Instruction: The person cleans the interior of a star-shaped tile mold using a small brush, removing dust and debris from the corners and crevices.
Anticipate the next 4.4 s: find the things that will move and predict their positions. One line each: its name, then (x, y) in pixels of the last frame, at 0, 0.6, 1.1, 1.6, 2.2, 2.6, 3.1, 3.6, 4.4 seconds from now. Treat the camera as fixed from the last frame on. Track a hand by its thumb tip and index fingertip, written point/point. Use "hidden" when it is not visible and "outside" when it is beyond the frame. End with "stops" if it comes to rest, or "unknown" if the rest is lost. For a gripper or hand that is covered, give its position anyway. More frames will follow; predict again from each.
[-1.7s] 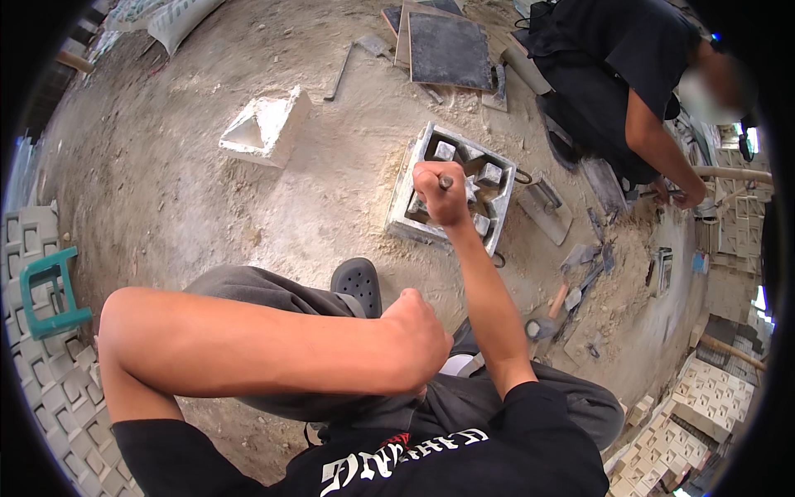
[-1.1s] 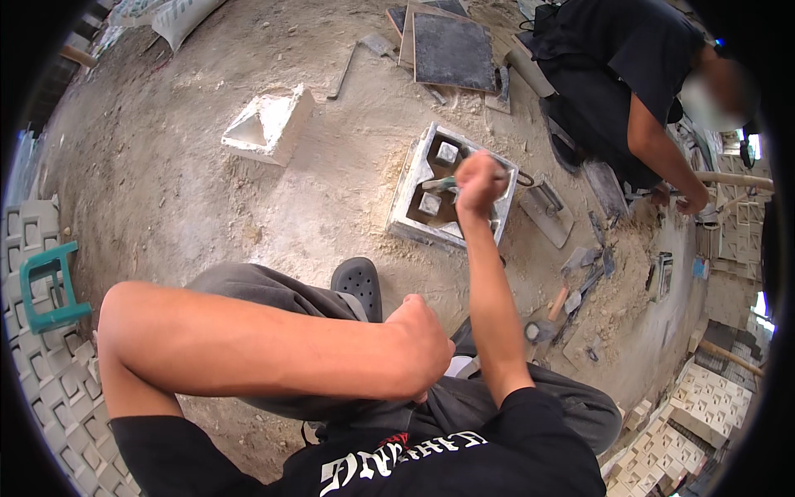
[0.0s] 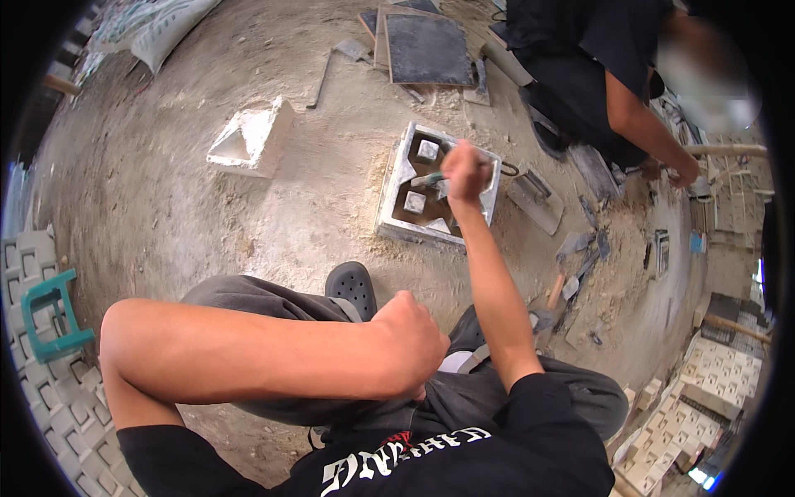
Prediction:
small paintbrush with green ferrule: (437, 178) (436, 183) (430, 191) (464, 207) (452, 205) (459, 209) stops
right hand: (464, 137)/(460, 167) (457, 154)/(450, 181) (453, 148)/(452, 182) (504, 167)/(486, 199) (477, 170)/(473, 201) (481, 175)/(476, 205) (483, 175)/(474, 202) (485, 174)/(473, 201) (472, 183)/(471, 209)

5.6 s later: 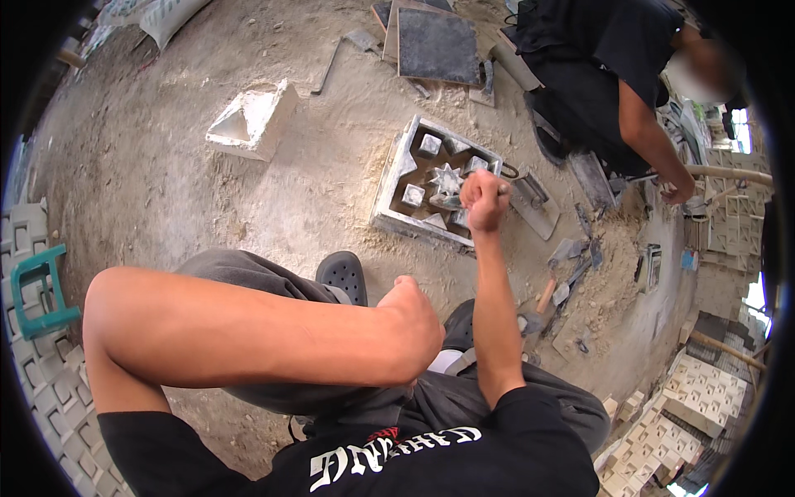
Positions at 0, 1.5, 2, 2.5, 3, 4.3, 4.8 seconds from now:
small paintbrush with green ferrule: (458, 200) (461, 203) (465, 214) (464, 214) (459, 211) (473, 213) (468, 207)
right hand: (477, 173)/(476, 203) (492, 180)/(483, 207) (492, 192)/(480, 214) (493, 185)/(485, 210) (488, 188)/(476, 211) (504, 184)/(493, 210) (499, 177)/(489, 203)

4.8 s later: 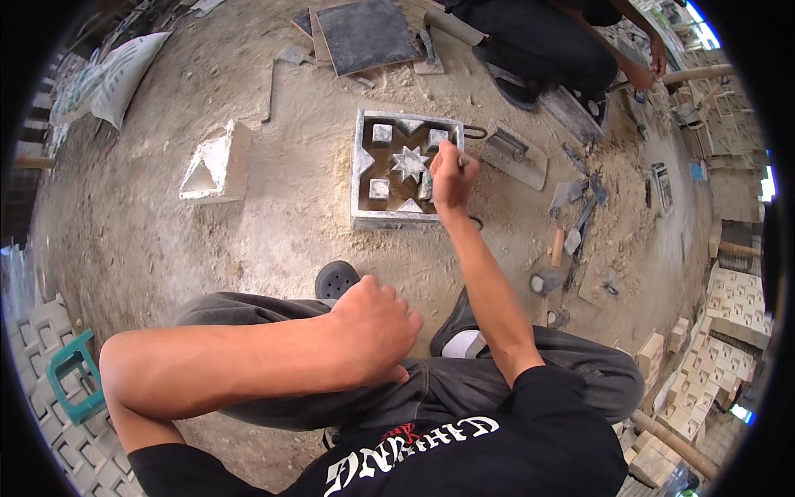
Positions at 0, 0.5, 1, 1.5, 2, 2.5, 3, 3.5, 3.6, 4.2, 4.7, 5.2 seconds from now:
small paintbrush with green ferrule: (429, 184) (427, 185) (426, 191) (422, 186) (424, 183) (411, 187) (479, 155) (457, 167) (460, 167) (441, 173) (445, 173) (456, 165)
right hand: (451, 142)/(449, 173) (442, 145)/(440, 176) (434, 159)/(440, 187) (430, 149)/(434, 179) (431, 147)/(436, 177) (395, 155)/(410, 185) (510, 116)/(509, 155) (460, 128)/(467, 158) (467, 128)/(473, 159) (443, 146)/(453, 169) (453, 151)/(469, 173) (477, 138)/(476, 168)

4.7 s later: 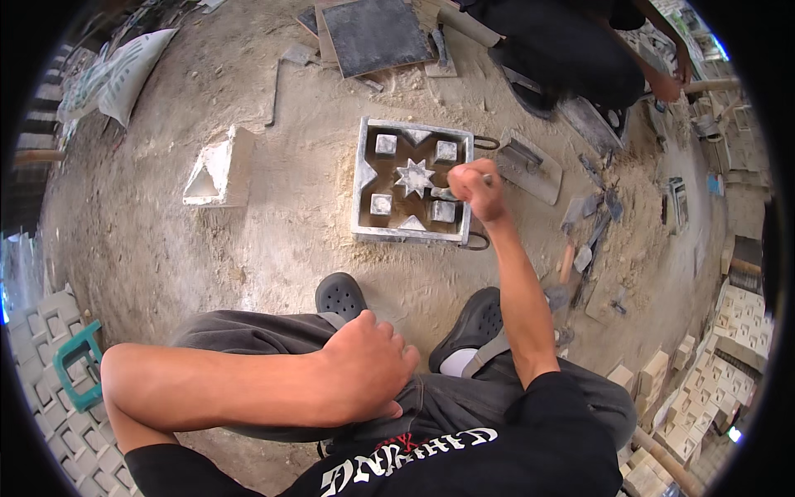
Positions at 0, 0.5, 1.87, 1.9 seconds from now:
small paintbrush with green ferrule: (450, 194) (462, 185) (474, 213) (476, 215)
left hand: (391, 409)/(396, 352) (394, 412)/(395, 357) (391, 391)/(388, 340) (391, 391)/(387, 340)
right hand: (460, 170)/(477, 195) (487, 156)/(484, 189) (503, 176)/(490, 204) (506, 180)/(491, 207)

